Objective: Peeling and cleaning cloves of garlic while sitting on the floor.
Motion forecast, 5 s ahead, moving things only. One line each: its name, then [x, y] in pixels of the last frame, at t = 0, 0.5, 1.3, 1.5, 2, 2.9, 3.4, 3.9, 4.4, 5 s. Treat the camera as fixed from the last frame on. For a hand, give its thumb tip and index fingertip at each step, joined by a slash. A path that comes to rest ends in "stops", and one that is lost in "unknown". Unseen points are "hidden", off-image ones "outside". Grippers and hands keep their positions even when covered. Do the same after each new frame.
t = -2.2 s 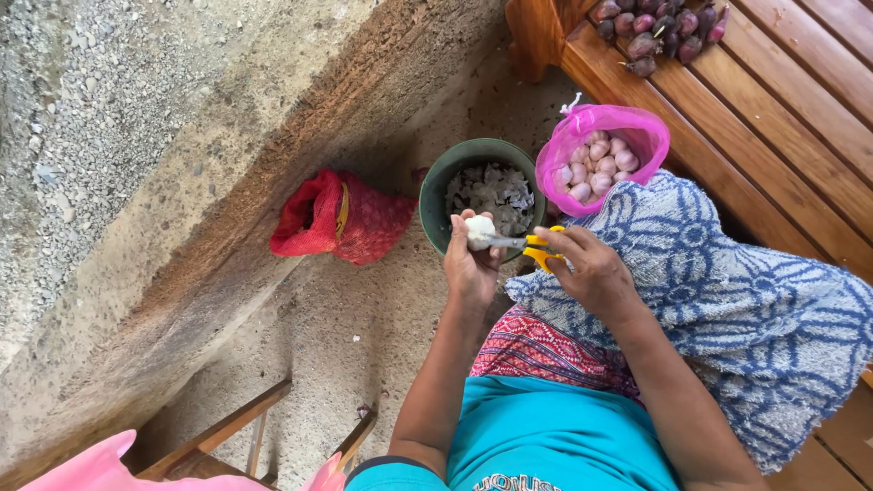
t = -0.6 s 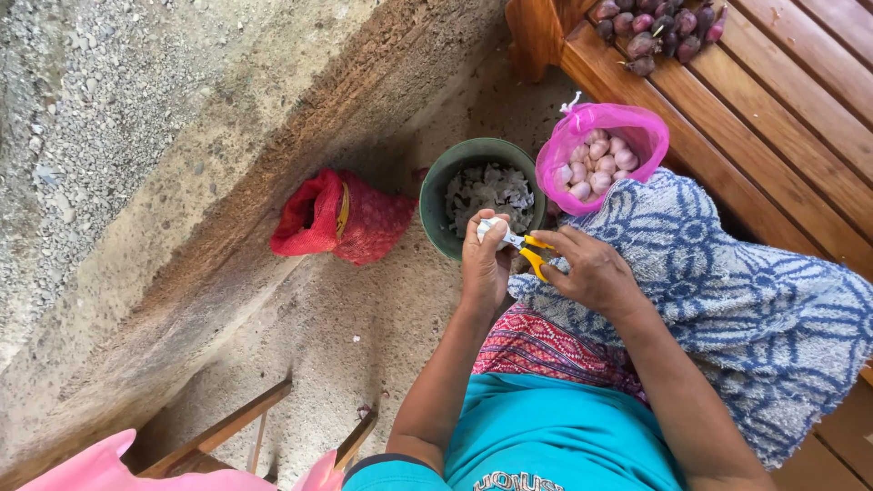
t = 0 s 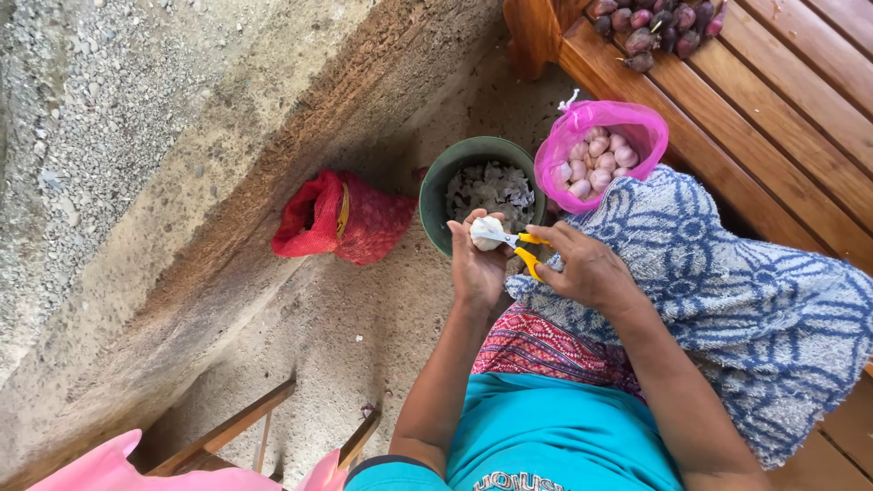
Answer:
yellow-handled scissors: [517, 241] [538, 222] [712, 156] [716, 169] [781, 144] stops
white garlic bulb: [486, 233] [479, 232] [561, 242] [563, 240] [555, 229] [507, 222] [507, 232] stops
left hand: [451, 223]/[480, 213] [458, 224]/[472, 212] [553, 247]/[547, 224] [560, 245]/[555, 227] [551, 233]/[545, 214] [504, 232]/[495, 208] [505, 239]/[500, 216] [495, 240]/[490, 218] [499, 240]/[491, 216] [490, 234]/[489, 216]
right hand: [537, 264]/[531, 230] [545, 252]/[548, 210] [690, 179]/[699, 182] [691, 187]/[701, 191] [693, 161]/[706, 145] [518, 222]/[510, 208] [518, 226]/[514, 222] [512, 230]/[506, 219] [512, 233]/[502, 215] [513, 226]/[505, 221]

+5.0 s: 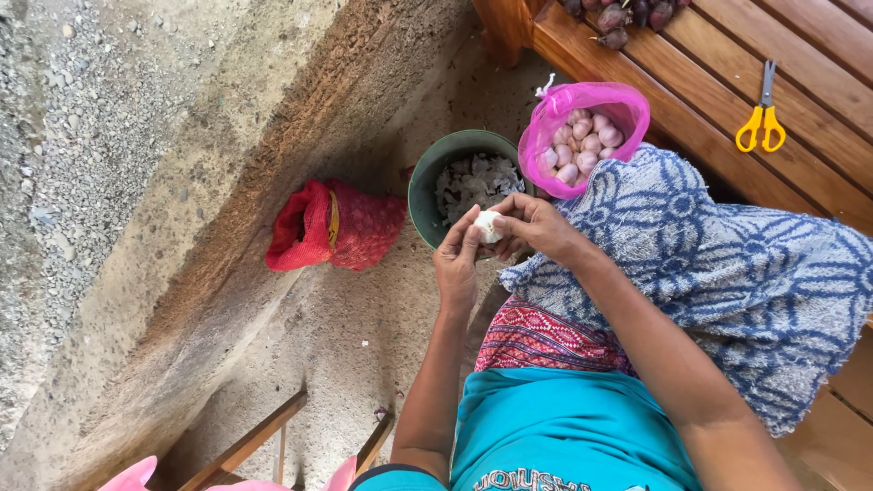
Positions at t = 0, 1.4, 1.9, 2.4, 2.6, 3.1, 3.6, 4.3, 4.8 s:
white garlic bulb: [487, 226] [491, 230] [490, 233] [472, 228] [469, 225] [473, 227] [472, 223] [473, 227] [644, 195]
left hand: [476, 230]/[475, 211] [497, 239]/[486, 208] [490, 245]/[483, 214] [467, 239]/[460, 211] [463, 237]/[455, 210] [476, 238]/[462, 214] [476, 236]/[460, 206] [452, 234]/[456, 220] [545, 222]/[550, 211]
right hand: [497, 220]/[490, 216] [494, 227]/[491, 221] [494, 209]/[493, 219] [485, 214]/[482, 202] [483, 209]/[480, 207] [480, 227]/[473, 214] [482, 223]/[473, 211] [479, 227]/[464, 209] [614, 209]/[634, 171]

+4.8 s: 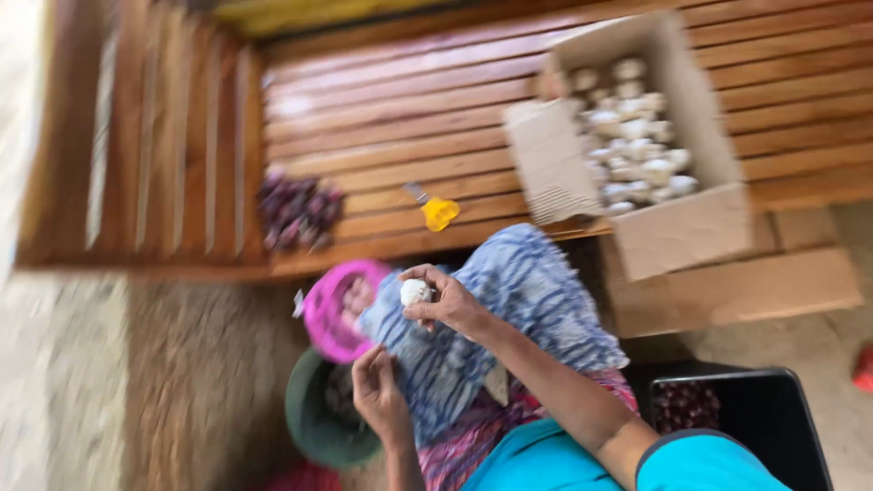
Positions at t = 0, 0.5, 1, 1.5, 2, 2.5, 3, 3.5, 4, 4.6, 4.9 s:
white garlic bulb: [416, 293] [624, 188] hidden hidden hidden hidden hidden hidden hidden hidden hidden
white garlic bulb: hidden hidden hidden hidden hidden hidden hidden [354, 369] [356, 413] [361, 404] [371, 402]
left hand: [385, 359]/[382, 349] [402, 336]/[406, 332] [588, 380]/[598, 338] [555, 357]/[566, 327] [359, 301]/[361, 287] [383, 307]/[383, 307] [392, 316]/[379, 309] [364, 368]/[348, 351] [345, 418]/[346, 406] [349, 408]/[346, 390] [354, 409]/[356, 388]
right hand: [406, 317]/[399, 285] [592, 208]/[639, 184] [318, 390]/[303, 387] [387, 422]/[384, 424] [411, 412]/[402, 410] [414, 412]/[415, 409] [418, 420]/[419, 417] [387, 419]/[394, 406] [364, 393]/[361, 391] [362, 387]/[361, 385] [369, 382]/[369, 385]

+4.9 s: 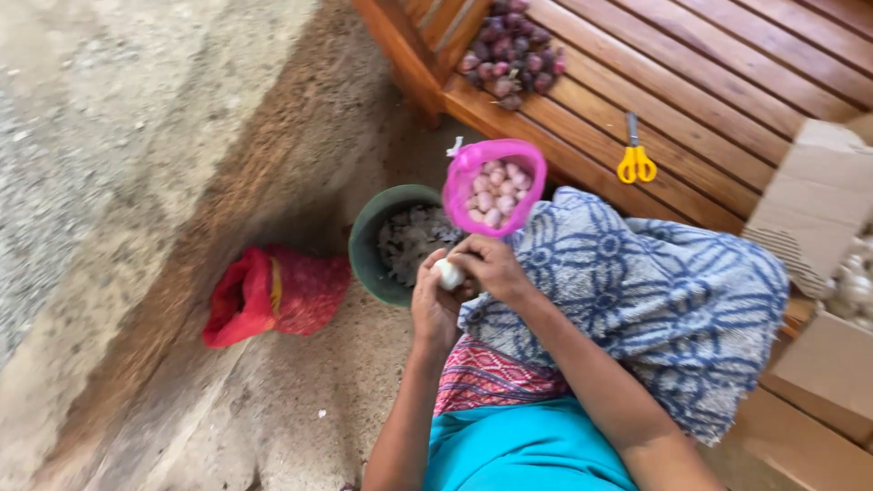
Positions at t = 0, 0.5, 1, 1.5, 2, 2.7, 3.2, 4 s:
yellow-handled scissors: [634, 150] [620, 151] [625, 157] [642, 167] [583, 189] [436, 278] [437, 284] [440, 284]
white garlic bulb: [447, 274] [465, 275] [470, 280] [433, 273] [418, 265] [398, 279] [397, 278] [404, 283]
left hand: [432, 269]/[442, 253] [455, 270]/[457, 263] [454, 272]/[467, 273] [412, 267]/[423, 260] [401, 267]/[402, 241] [399, 274]/[384, 270] [394, 283]/[373, 260] [400, 285]/[396, 249]
right hand: [456, 257]/[454, 259] [622, 157]/[625, 155] [616, 176]/[636, 166] [634, 178]/[637, 178] [589, 212]/[581, 197] [449, 300]/[449, 264] [450, 310]/[449, 280] [456, 302]/[445, 280]

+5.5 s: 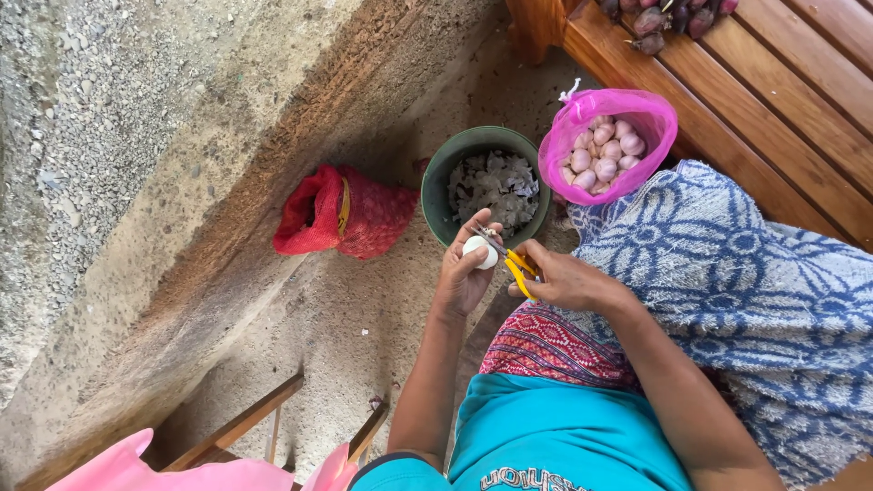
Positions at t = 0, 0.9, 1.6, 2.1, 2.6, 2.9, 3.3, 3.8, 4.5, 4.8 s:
yellow-handled scissors: [509, 258] [786, 116] [773, 159] [802, 148] stops
white garlic bulb: [479, 252] [469, 244] [506, 228] [501, 228] [501, 232] [506, 230] [506, 234] [501, 233] [499, 227] [494, 229]
left hand: [484, 250]/[484, 214] [448, 235]/[461, 219] [502, 239]/[493, 207] [499, 239]/[488, 212] [486, 233]/[486, 217] [499, 242]/[495, 214] [502, 245]/[502, 218] [491, 235]/[493, 213] [504, 241]/[493, 208] [499, 241]/[494, 213]
right hand: [511, 290]/[518, 259] [741, 140]/[767, 136] [734, 181]/[760, 172] [517, 202]/[512, 194] [512, 231]/[501, 219] [511, 238]/[506, 214] [514, 235]/[507, 220] [515, 224]/[505, 220] [510, 234]/[509, 210] [509, 237]/[508, 212]

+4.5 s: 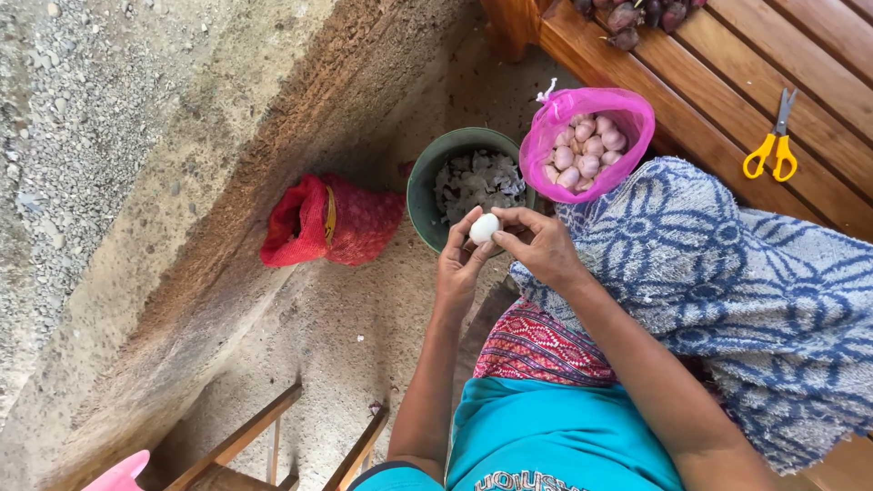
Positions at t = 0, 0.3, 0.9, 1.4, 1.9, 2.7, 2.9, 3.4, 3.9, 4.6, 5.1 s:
left hand: [490, 243]/[478, 210] [486, 243]/[480, 216] [487, 247]/[475, 219] [487, 260]/[484, 230] [470, 240]/[465, 218] [461, 234]/[466, 220] [459, 234]/[463, 221] [465, 238]/[457, 213] [467, 240]/[466, 214] [481, 249]/[476, 217] [479, 246]/[478, 225]
right hand: [496, 236]/[494, 211] [495, 239]/[493, 214] [490, 236]/[491, 221] [493, 224]/[499, 224] [499, 211]/[496, 205] [495, 228]/[488, 218] [497, 235]/[484, 219] [504, 230]/[491, 210] [495, 226]/[489, 211] [489, 244]/[488, 228] [491, 241]/[489, 231]

